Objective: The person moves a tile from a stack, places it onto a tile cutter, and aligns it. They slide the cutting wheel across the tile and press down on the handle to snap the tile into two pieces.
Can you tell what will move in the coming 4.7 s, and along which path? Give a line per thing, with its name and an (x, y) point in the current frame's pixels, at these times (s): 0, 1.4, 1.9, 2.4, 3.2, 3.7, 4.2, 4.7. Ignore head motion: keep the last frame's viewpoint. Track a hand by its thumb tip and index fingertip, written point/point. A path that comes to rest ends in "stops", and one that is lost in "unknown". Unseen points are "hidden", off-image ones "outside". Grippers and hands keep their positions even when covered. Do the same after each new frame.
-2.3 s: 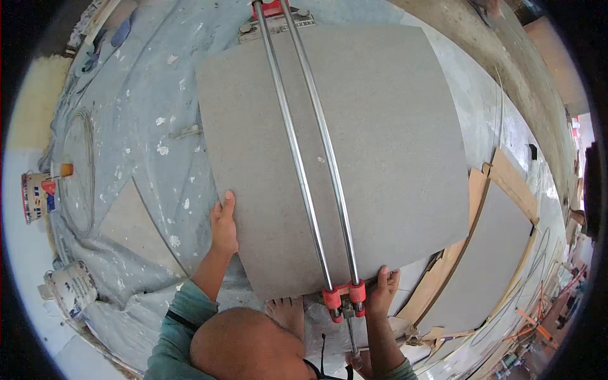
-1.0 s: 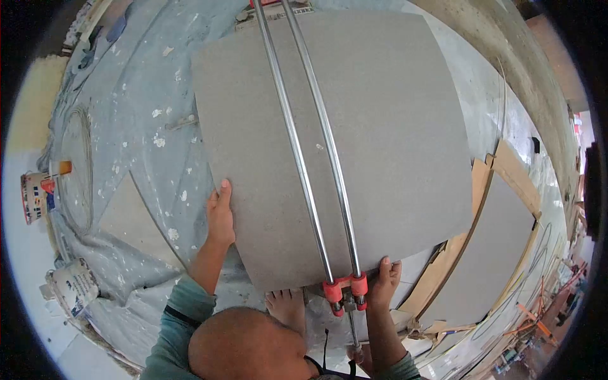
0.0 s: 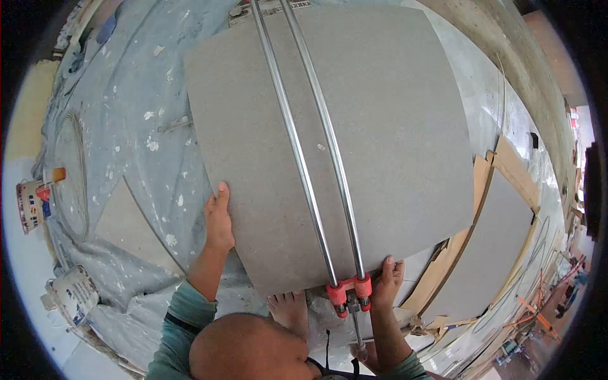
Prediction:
large gray square tile: (333, 139) (330, 136) (333, 190) (327, 199) (329, 200) (330, 201) (331, 203) (344, 133)
left hand: (223, 181)/(225, 186) (221, 176)/(226, 181) (228, 181)/(217, 174) (219, 179)/(212, 175) (215, 178)/(212, 176) (208, 174)/(204, 168) (214, 170)/(209, 163) (215, 173)/(212, 177)
right hand: (392, 255)/(389, 255) (389, 258)/(384, 252) (391, 256)/(384, 257) (394, 259)/(388, 257) (393, 259)/(387, 261) (396, 261)/(388, 262) (395, 259)/(388, 262) (380, 261)/(381, 263)

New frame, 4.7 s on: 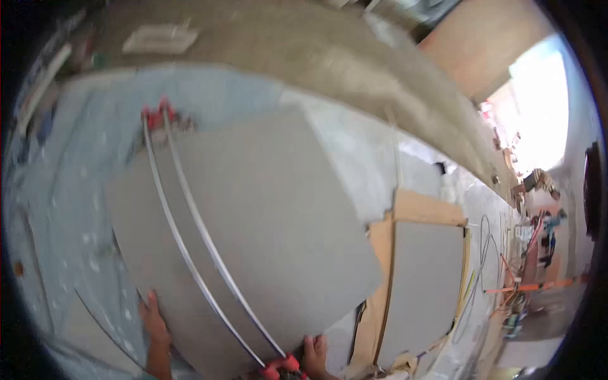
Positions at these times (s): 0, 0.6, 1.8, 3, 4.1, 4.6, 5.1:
large gray square tile: (242, 242) (246, 246) (235, 259) (244, 288) (240, 302) stops
left hand: (149, 292)/(148, 293) (150, 284)/(146, 278) (150, 290)/(154, 284) (156, 302)/(149, 295) (148, 304)/(150, 297) stops
right hand: (306, 335)/(309, 336) (299, 326)/(299, 324) (307, 330)/(307, 335) (308, 332)/(308, 326) (315, 333)/(312, 332) (313, 333)/(311, 333) (318, 331)/(314, 332)

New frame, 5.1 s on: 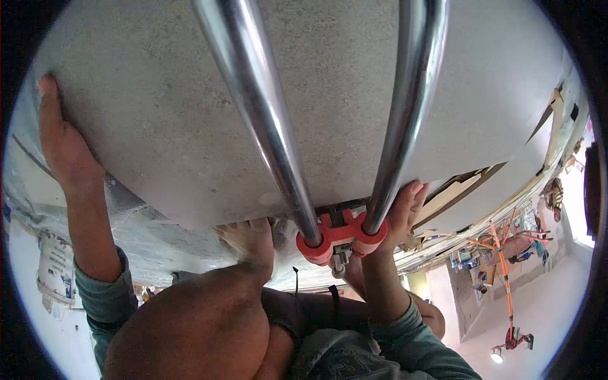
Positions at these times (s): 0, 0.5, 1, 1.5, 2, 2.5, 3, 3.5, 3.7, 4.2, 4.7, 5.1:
large gray square tile: (309, 47) (306, 45) (313, 37) (323, 22) (329, 11) hidden hidden outside outside outside outside outside
left hand: (44, 86)/(71, 61) (44, 94)/(60, 68) (45, 96)/(50, 69) (41, 82)/(56, 64) unknown
right hand: (423, 182)/(409, 174) (420, 183)/(404, 174) (394, 218)/(414, 176) (419, 190)/(402, 177) (416, 182)/(398, 173) (419, 188)/(399, 189) (414, 232)/(401, 223) (332, 272)/(333, 261) (430, 208)/(419, 186) (439, 161)/(428, 170) (444, 167)/(432, 165) (444, 165)/(428, 175)

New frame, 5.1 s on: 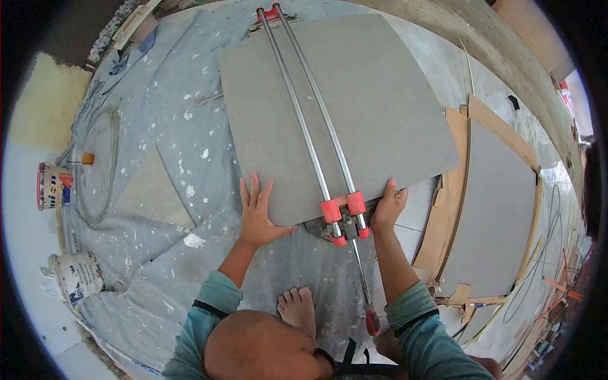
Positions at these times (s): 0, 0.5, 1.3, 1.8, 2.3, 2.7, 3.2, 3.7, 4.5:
large gray square tile: (331, 110) (330, 111) (331, 113) (332, 114) (332, 115) (333, 110) (331, 110) (325, 147) (325, 147)
left hand: (292, 226)/(269, 179) (290, 225)/(266, 178) (243, 164)/(253, 165) (242, 162)/(251, 164) (243, 162)/(249, 166) (304, 224)/(296, 187) unknown
right hand: (393, 176)/(393, 190) (390, 178)/(389, 193) (390, 177)/(390, 193) (387, 178)/(388, 194) (387, 180)/(390, 183) (386, 187)/(405, 186) (387, 187)/(404, 186) (429, 186)/(441, 187) (381, 171)/(406, 160)

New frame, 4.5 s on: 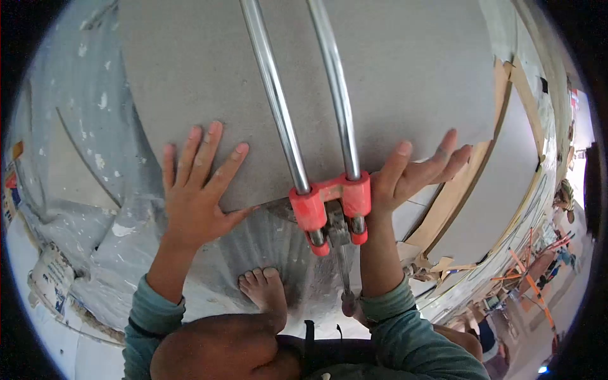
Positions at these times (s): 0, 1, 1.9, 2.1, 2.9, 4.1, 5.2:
tile cutter's sliding carriage and red-grip lever: (342, 252) (342, 252) (342, 252) (342, 252) (343, 237) (378, 331) hidden
right hand: (414, 142)/(456, 135) (384, 122)/(393, 100) (384, 122)/(391, 100) (382, 121)/(388, 97) (342, 293)/(349, 271) (416, 367)/(367, 298) outside

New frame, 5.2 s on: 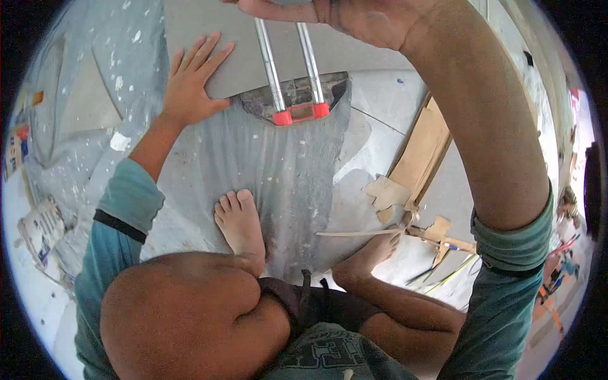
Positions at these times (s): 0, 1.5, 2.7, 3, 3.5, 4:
tile cutter's sliding carriage and red-grip lever: hidden (230, 54) (309, 114) (322, 118) (327, 117) (331, 120)
right hand: outside (306, 123)/(301, 92) (332, 254)/(351, 220) (333, 252)/(350, 223) (334, 253)/(352, 222) (337, 261)/(358, 229)

